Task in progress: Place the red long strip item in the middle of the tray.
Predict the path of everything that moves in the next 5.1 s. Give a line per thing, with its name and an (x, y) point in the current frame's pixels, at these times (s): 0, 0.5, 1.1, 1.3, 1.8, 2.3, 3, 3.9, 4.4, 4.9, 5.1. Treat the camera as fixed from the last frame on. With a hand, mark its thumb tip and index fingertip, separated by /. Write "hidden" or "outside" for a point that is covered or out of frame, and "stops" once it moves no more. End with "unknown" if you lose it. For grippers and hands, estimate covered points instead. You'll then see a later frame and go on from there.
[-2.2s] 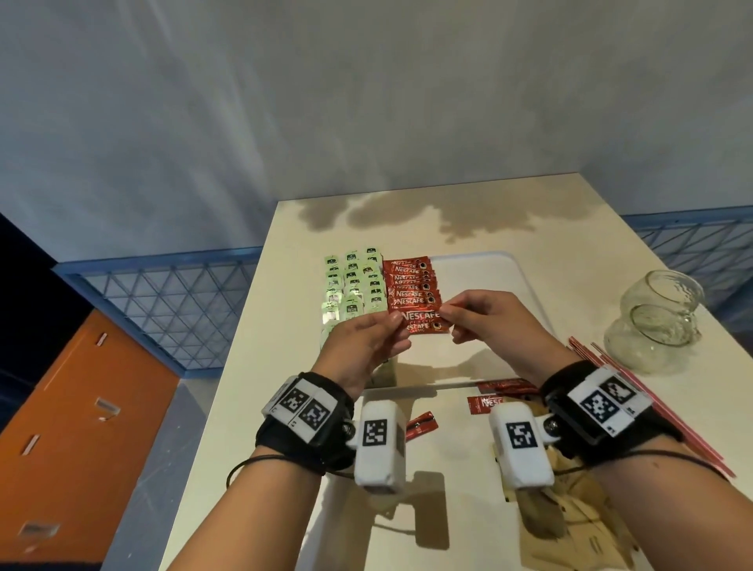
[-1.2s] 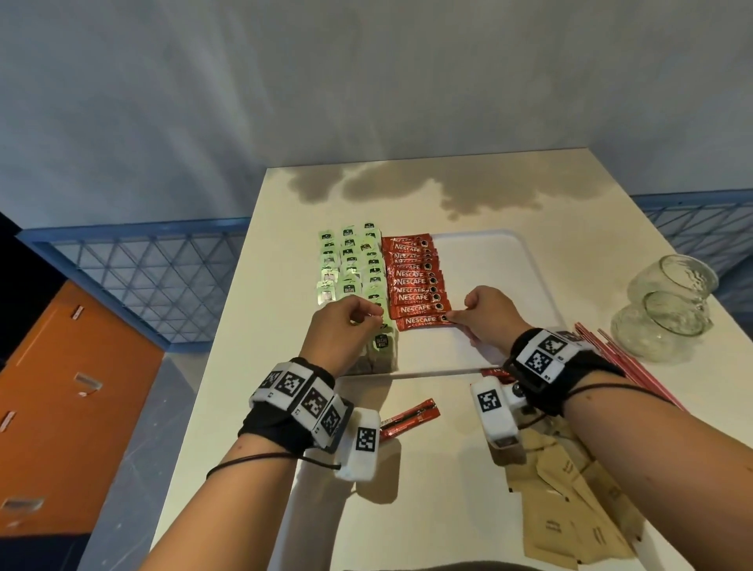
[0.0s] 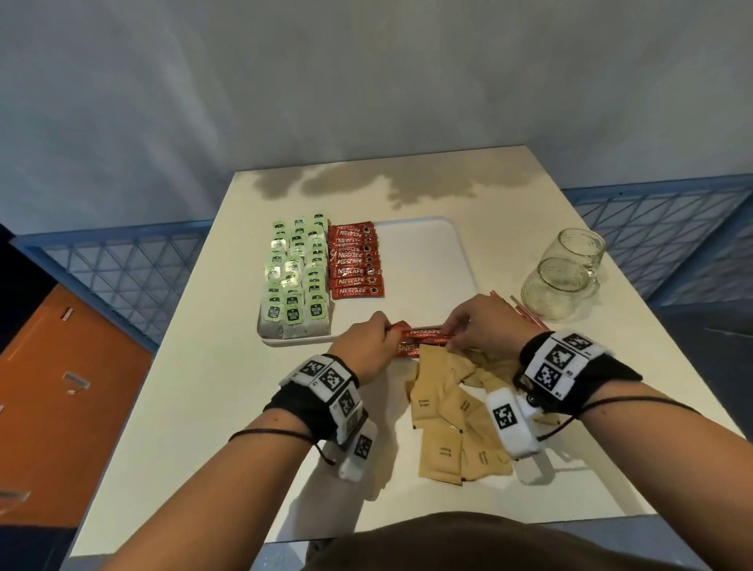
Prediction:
red Nescafe stick: (412, 350) (412, 340) (393, 339) (393, 339) (393, 339) (385, 344) (365, 339) (358, 305) (353, 296) (347, 293) (347, 293)
red Nescafe stick: (428, 334) (424, 346) (420, 333) (412, 324) (379, 306) (329, 319) (336, 323) (297, 274) (280, 266) (301, 271) (321, 283)
red Nescafe stick: (418, 340) (400, 352) (382, 358) (365, 335) (331, 294) (324, 330) (332, 327) (293, 268) (275, 266) (290, 285) (304, 301)
red Nescafe stick: (397, 330) hidden hidden hidden (326, 297) (317, 303) (325, 325) (286, 270) (265, 261) (282, 269) (285, 270)
left hand: (402, 331)/(389, 332) (394, 356)/(388, 341) (394, 364)/(369, 354) (370, 339)/(357, 334) (360, 281)/(360, 299) (337, 306)/(340, 310) (359, 335)/(348, 349) (309, 271)/(309, 282) (284, 261)/(287, 268) (306, 274)/(312, 284) (324, 287)/(330, 292)
right hand: (447, 349)/(442, 336) (439, 357)/(438, 346) (433, 336)/(431, 336) (424, 328)/(421, 329) (373, 300)/(373, 298) (407, 347)/(402, 342) (376, 343)/(376, 338) (382, 298)/(384, 304) (374, 292)/(388, 284) (366, 257)/(372, 270) (332, 265)/(336, 275)

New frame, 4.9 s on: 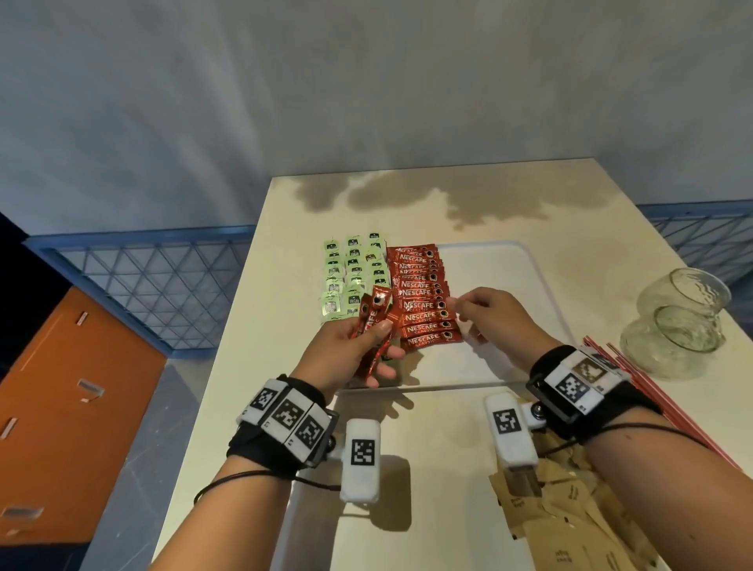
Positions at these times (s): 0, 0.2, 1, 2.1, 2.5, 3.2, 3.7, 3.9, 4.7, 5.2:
red Nescafe stick: (379, 316) (404, 332) (429, 354) (438, 343) (438, 355) (434, 350) stops
red Nescafe stick: (379, 341) (394, 360) (400, 326) (376, 314) (362, 316) (425, 323) (425, 331) (440, 329) (432, 360) hidden
red Nescafe stick: (365, 318) (370, 322) (393, 340) (360, 322) (336, 314) (373, 326) (373, 331) (372, 332) (370, 328) (424, 350)
left hand: (389, 323)/(392, 332) (411, 338)/(414, 343) (432, 354)/(423, 353) (392, 315)/(389, 328) (353, 316)/(364, 322) (397, 332)/(395, 339) (393, 338)/(393, 342) (384, 324)/(382, 337) (361, 338)/(371, 331) (411, 358)/(413, 348)
right hand: (450, 298)/(454, 312) (424, 315)/(423, 324) (434, 330)/(433, 328) (477, 342)/(468, 337) (463, 351)/(476, 338) (441, 301)/(440, 321) (450, 327)/(450, 331) (474, 325)/(467, 329) (456, 350)/(470, 354) (425, 313)/(421, 340)

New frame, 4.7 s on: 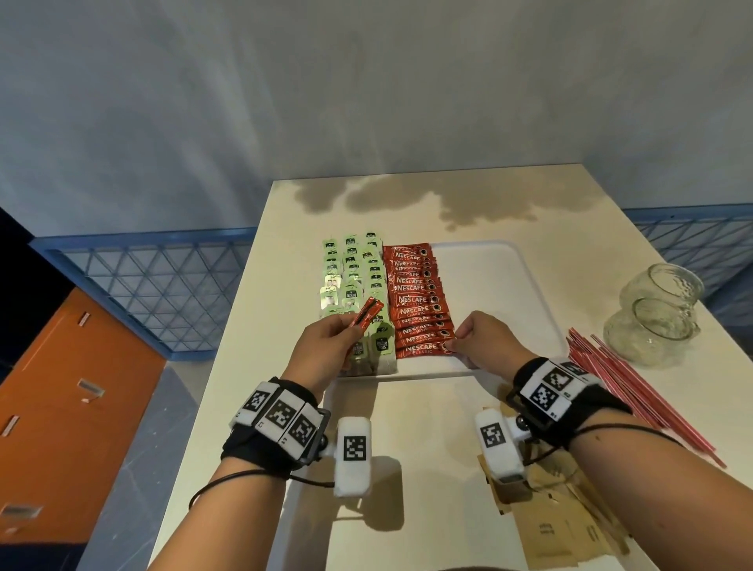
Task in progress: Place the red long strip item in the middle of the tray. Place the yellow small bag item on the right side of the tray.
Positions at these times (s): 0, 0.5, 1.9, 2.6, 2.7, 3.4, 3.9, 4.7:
red Nescafe stick: (366, 316) (414, 333) (433, 359) (444, 362) (431, 363) stops
yellow-brown sugar packet: hidden hidden hidden hidden hidden (532, 417) (515, 376) (501, 405)
yellow-brown sugar packet: hidden hidden hidden hidden hidden (508, 440) (512, 446) (512, 421)
left hand: (358, 327)/(367, 321) (404, 344)/(405, 334) (420, 349)/(412, 327) (442, 366)/(441, 345) (459, 392)/(460, 373) (498, 459)/(487, 428) (526, 393)/(503, 375) (499, 363)/(490, 368)
right hand: (448, 341)/(460, 344) (417, 302)/(414, 329) (449, 350)/(466, 342) (479, 328)/(479, 323) (495, 341)/(492, 334) (535, 426)/(529, 407) (538, 389)/(537, 395) (517, 394)/(525, 390)

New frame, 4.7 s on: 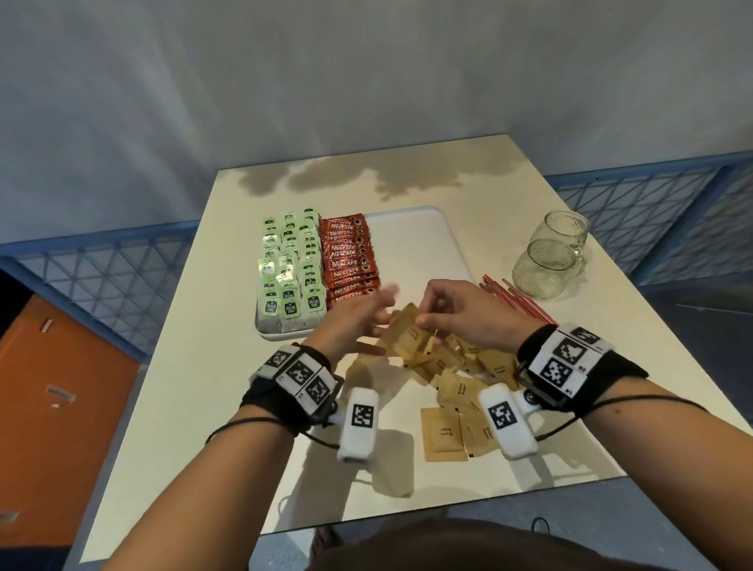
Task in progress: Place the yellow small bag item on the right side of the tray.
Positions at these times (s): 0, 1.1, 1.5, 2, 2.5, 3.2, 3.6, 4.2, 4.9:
yellow-brown sugar packet: hidden hidden (428, 370) (425, 348) (366, 270) (385, 226) (377, 226) (370, 217) (370, 217)
yellow-brown sugar packet: hidden (394, 340) (387, 351) (368, 336) (341, 276) (315, 235) (317, 237) (344, 239) (352, 234)
yellow-brown sugar packet: (404, 332) (354, 321) (382, 359) (365, 339) (335, 274) (309, 232) (308, 235) (328, 238) (322, 237)
yellow-brown sugar packet: (412, 344) (348, 324) (342, 309) (335, 291) (328, 272) (301, 228) (301, 231) (320, 236) (314, 236)
left hand: (398, 296)/(399, 305) (360, 329)/(368, 322) (410, 358)/(406, 364) (393, 352)/(386, 333) (363, 275)/(356, 276) (317, 231)/(325, 231) (315, 240)/(325, 228) (341, 245)/(339, 236) (340, 235)/(340, 238)
right hand: (417, 321)/(423, 317) (389, 357)/(403, 349) (398, 354)/(393, 342) (424, 372)/(411, 344) (373, 283)/(377, 271) (391, 228)/(394, 225) (379, 225)/(388, 222) (349, 227)/(351, 231) (354, 247)/(357, 255)

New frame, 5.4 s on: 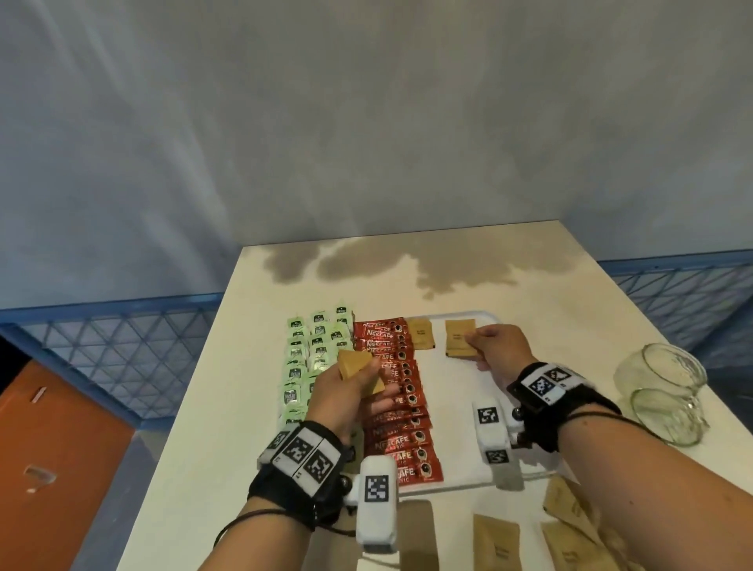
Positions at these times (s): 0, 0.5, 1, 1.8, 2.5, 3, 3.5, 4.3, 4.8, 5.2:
yellow-brown sugar packet: (461, 338) (444, 333) (444, 332) stops
yellow-brown sugar packet: (360, 369) (351, 364) (373, 359) (410, 371) (408, 375) (431, 346) stops
yellow-brown sugar packet: (352, 364) (343, 357) (346, 361) (350, 367) (374, 382) (346, 359) (359, 359) (412, 350) (463, 345) (452, 344)
left hand: (377, 358)/(377, 356) (367, 352)/(372, 352) (356, 343)/(383, 339) (368, 366)/(370, 365) (393, 382)/(396, 373) (341, 348)/(355, 346) (353, 355)/(358, 355) (406, 366)/(402, 361) (381, 359)/(380, 352) (388, 361)/(389, 356)
right hand: (466, 337)/(469, 345) (448, 327)/(457, 339) (447, 326)/(459, 340) (411, 373)/(413, 381) (421, 386)/(425, 387) (439, 350)/(444, 355) (436, 349)/(445, 351) (420, 351)/(418, 355) (465, 348)/(475, 352) (450, 343)/(462, 350)

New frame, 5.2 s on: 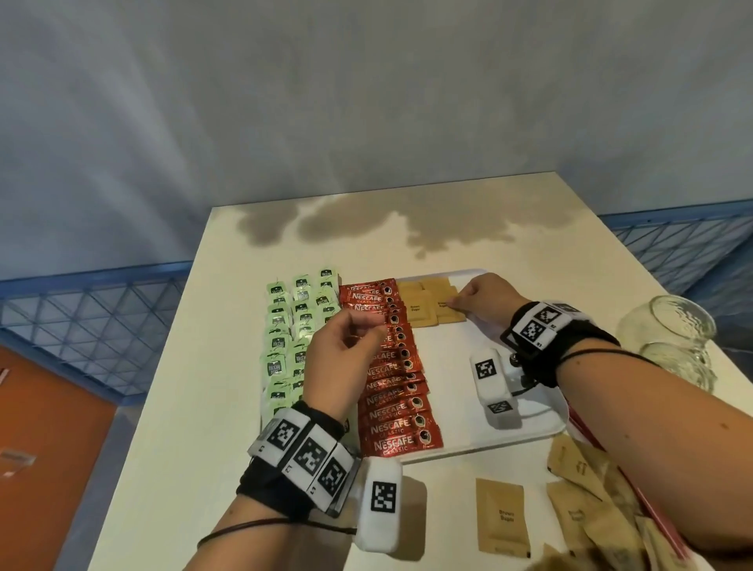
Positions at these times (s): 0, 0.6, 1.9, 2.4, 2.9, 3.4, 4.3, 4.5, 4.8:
yellow-brown sugar packet: (502, 517) (502, 517) (477, 477) (503, 469) (436, 499) (417, 522) (462, 514) (446, 515) (439, 547)
yellow-brown sugar packet: (572, 513) (572, 513) (539, 516) (529, 466) (446, 514) (429, 535) (479, 530) (463, 538) (446, 570)
yellow-brown sugar packet: outside outside outside outside outside outside (502, 545) (473, 548) outside
left hand: (382, 326)/(383, 320) (464, 476)/(462, 465) (492, 523)/(481, 495) (555, 542)/(500, 451) (461, 493)/(459, 476) (457, 535)/(463, 531) (515, 514)/(513, 520) (491, 519)/(491, 526) (487, 555)/(478, 562)
right hand: (445, 305)/(459, 311) (528, 397)/(527, 398) (545, 508)/(547, 501) (539, 463)/(533, 435) outside/(527, 561) outside (522, 551)/(522, 559) outside outside

